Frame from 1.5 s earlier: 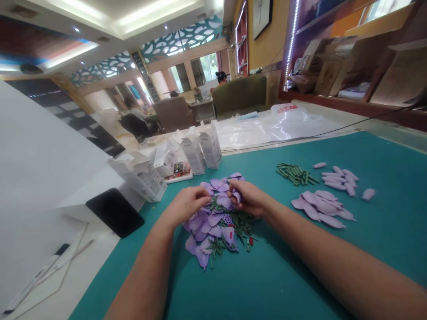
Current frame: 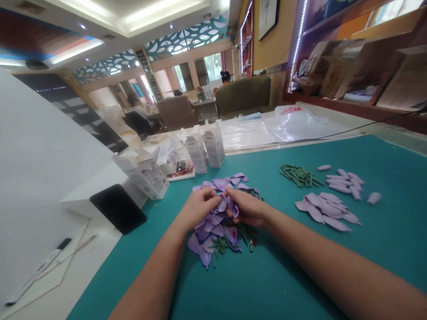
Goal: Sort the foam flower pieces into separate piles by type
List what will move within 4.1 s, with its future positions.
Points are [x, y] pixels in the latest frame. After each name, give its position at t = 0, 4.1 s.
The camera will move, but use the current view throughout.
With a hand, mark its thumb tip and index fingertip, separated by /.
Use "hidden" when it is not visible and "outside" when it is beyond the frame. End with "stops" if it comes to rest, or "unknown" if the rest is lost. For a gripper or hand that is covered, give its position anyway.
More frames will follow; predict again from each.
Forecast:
small bunch of purple foam petals: [232, 206] [369, 207]
right hand: [222, 188]/[221, 200] [370, 205]/[358, 200]

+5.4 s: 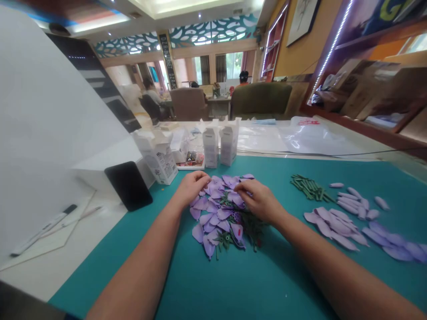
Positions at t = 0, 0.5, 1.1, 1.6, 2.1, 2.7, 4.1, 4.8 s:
large bunch of purple foam petals: hidden hidden [227, 195] [235, 191] [238, 192] [237, 196] [238, 202] [248, 197]
left hand: [210, 179]/[210, 183] [216, 185]/[214, 192] [214, 203]/[215, 207] [208, 223]/[213, 221] [208, 223]/[208, 221] [208, 224]/[206, 223] [236, 196]/[223, 198] [243, 244]/[243, 244]
right hand: [241, 192]/[235, 194] [218, 218]/[223, 225] [228, 198]/[230, 202] [237, 189]/[240, 193] [237, 191]/[241, 194] [236, 192]/[233, 187] [234, 189]/[229, 194] [241, 183]/[242, 186]

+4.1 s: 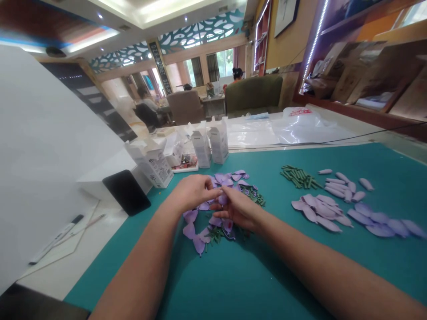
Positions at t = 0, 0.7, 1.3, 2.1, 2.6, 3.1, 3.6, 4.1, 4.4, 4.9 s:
large bunch of purple foam petals: [223, 197] [233, 192] [233, 192] [230, 197] [237, 193] [236, 194] [232, 196] [229, 195] [232, 196] [233, 194]
left hand: [220, 192]/[209, 195] [230, 235]/[231, 236] [225, 214]/[224, 222] [218, 184]/[220, 185] [205, 185]/[208, 185] [215, 187]/[214, 183] [210, 180]/[211, 184] [225, 182]/[220, 190] [210, 178]/[209, 185] [201, 192]/[202, 194]
right hand: [218, 186]/[214, 191] [226, 179]/[228, 182] [226, 181]/[226, 183] [220, 184]/[220, 186] [227, 185]/[228, 180] [226, 185]/[227, 181] [223, 189]/[225, 183] [225, 176]/[219, 185] [222, 186]/[223, 183] [223, 186]/[225, 182]

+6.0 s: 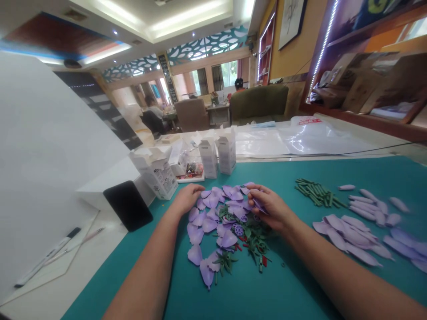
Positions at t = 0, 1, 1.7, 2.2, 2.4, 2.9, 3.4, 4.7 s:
large bunch of purple foam petals: [258, 204] [264, 197] [260, 196] [265, 194] [265, 193] [265, 193] [261, 195] [270, 188]
left hand: [200, 193]/[206, 191] [226, 187]/[225, 182] [246, 184]/[247, 183] [240, 179]/[237, 176] [237, 183]/[234, 180] [238, 177]/[235, 176] [260, 179]/[253, 180] [241, 181]/[239, 178]
right hand: [248, 191]/[249, 188] [256, 184]/[257, 182] [261, 174]/[251, 185] [257, 180]/[259, 180] [257, 179]/[260, 179] [258, 180]/[259, 179] [266, 174]/[253, 184] [268, 174]/[267, 176]

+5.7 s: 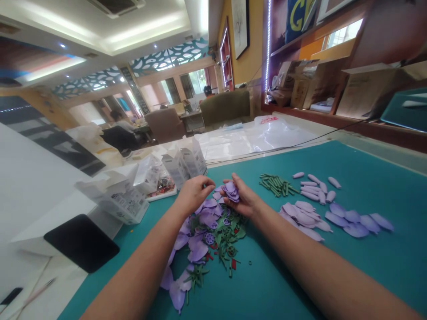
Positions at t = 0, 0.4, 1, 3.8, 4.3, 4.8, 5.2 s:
large bunch of purple foam petals: [231, 191] [233, 191] [231, 193] [337, 205] [347, 213] stops
left hand: [213, 187]/[216, 188] [206, 225]/[211, 216] [217, 216]/[215, 221] unknown
right hand: [231, 175]/[225, 181] [230, 178]/[228, 181] [228, 181]/[226, 182] [335, 195]/[325, 193] [351, 187]/[336, 189] [360, 188]/[345, 188] [360, 185]/[347, 185]

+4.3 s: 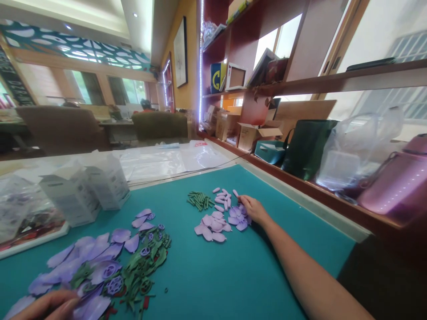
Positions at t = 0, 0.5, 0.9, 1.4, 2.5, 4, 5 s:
right hand: [241, 198]/[236, 201] [244, 198]/[239, 199] [241, 196]/[237, 197] [123, 253]/[116, 259] [109, 266]/[100, 265] [102, 253]/[99, 258] [206, 209]/[208, 210]

